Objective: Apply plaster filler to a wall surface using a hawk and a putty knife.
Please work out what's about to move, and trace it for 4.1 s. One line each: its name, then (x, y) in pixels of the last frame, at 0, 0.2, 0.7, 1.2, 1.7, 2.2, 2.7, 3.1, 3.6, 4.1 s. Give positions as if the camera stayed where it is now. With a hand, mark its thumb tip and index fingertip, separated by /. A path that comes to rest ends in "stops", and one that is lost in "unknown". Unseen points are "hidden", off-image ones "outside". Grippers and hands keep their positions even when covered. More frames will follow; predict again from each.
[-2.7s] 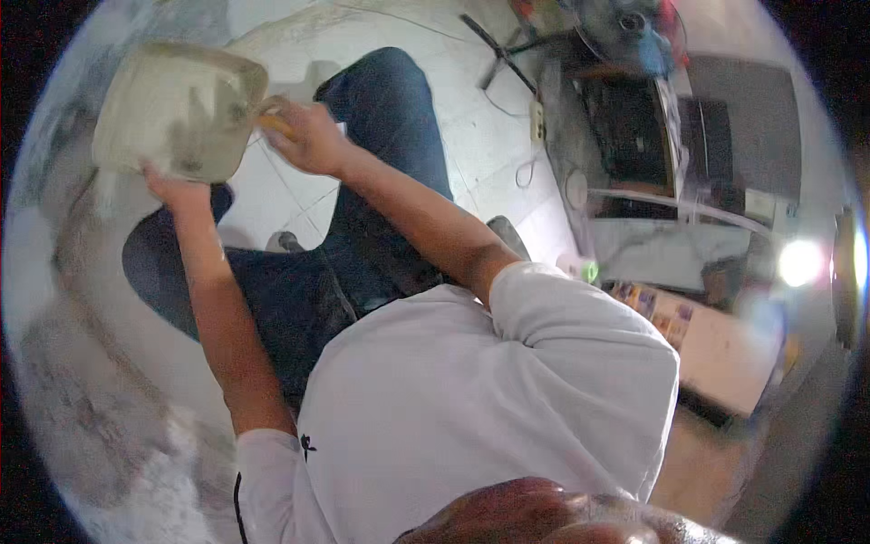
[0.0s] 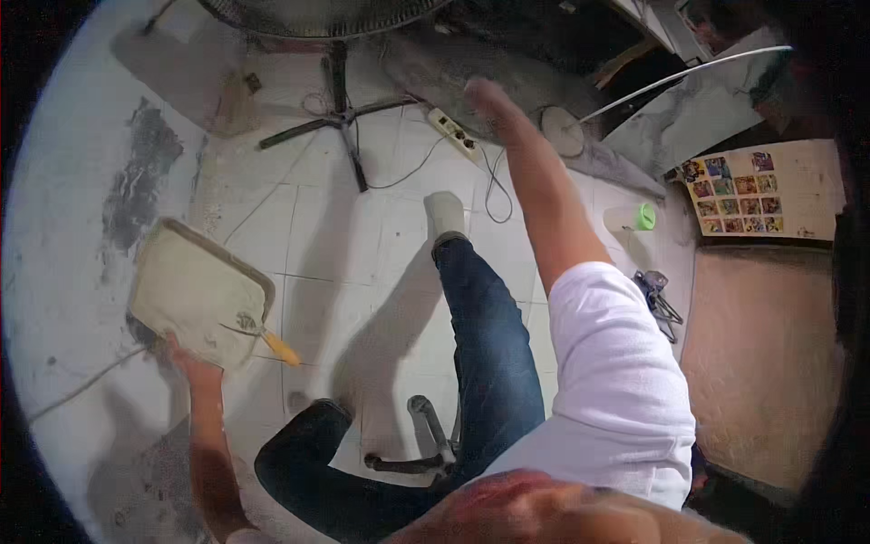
square plastic tray of plaster filler: (200, 295) (197, 225) (225, 226) (130, 207) (146, 245) (145, 263) (169, 316) (186, 351) (202, 379) (226, 485)
trowel with orange handle: (264, 336) (257, 282) (317, 280) (176, 317) (160, 355) (167, 380) (208, 418) (242, 435) (280, 408) (286, 484)
metal putty knife with pale yellow handle: hidden hidden outside (551, 165) (480, 299) (567, 375) (567, 375) hidden hidden hidden
black wheeled office chair: (432, 449) (432, 449) (432, 449) (432, 449) (432, 449) (432, 449) (544, 448) (528, 472) (430, 476) (475, 428)
left hand: (169, 332)/(190, 307) (158, 257)/(179, 244) (188, 261)/(217, 240) (123, 218)/(145, 238) (129, 255)/(143, 272) (127, 283)/(142, 293) (153, 334)/(163, 332) (185, 374)/(188, 368) (185, 416)/(201, 394) (220, 506)/(214, 479)
right hand: (467, 102)/(472, 102) (493, 53)/(500, 54) outside (532, 195)/(535, 187) (444, 326)/(446, 323) (480, 337)/(494, 331) (459, 222)/(458, 221) (458, 342)/(457, 338) (482, 449)/(480, 444) (515, 348)/(518, 344)

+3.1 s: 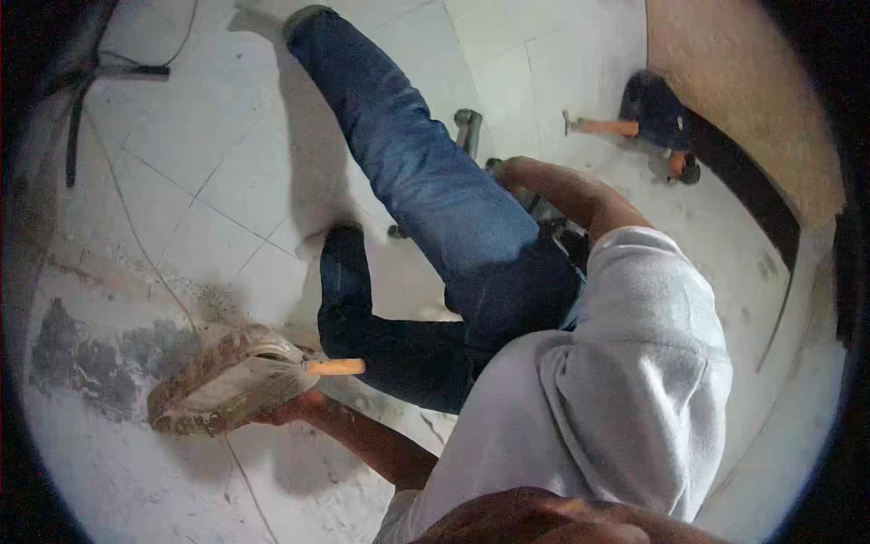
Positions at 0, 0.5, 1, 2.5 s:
square plastic tray of plaster filler: (231, 382) (254, 368) (340, 402) (350, 428)
trowel with orange handle: (310, 366) (304, 320) (364, 369) (341, 407)
black wheeled office chair: (530, 211) (450, 229) (453, 163) (453, 163)
left hand: (251, 398)/(243, 381) (279, 400)/(264, 372) (352, 410)/(331, 403) (369, 426)/(349, 424)
right hand: (376, 139)/(372, 129) (474, 202)/(468, 192) (444, 96)/(444, 86) (308, 402)/(302, 388)

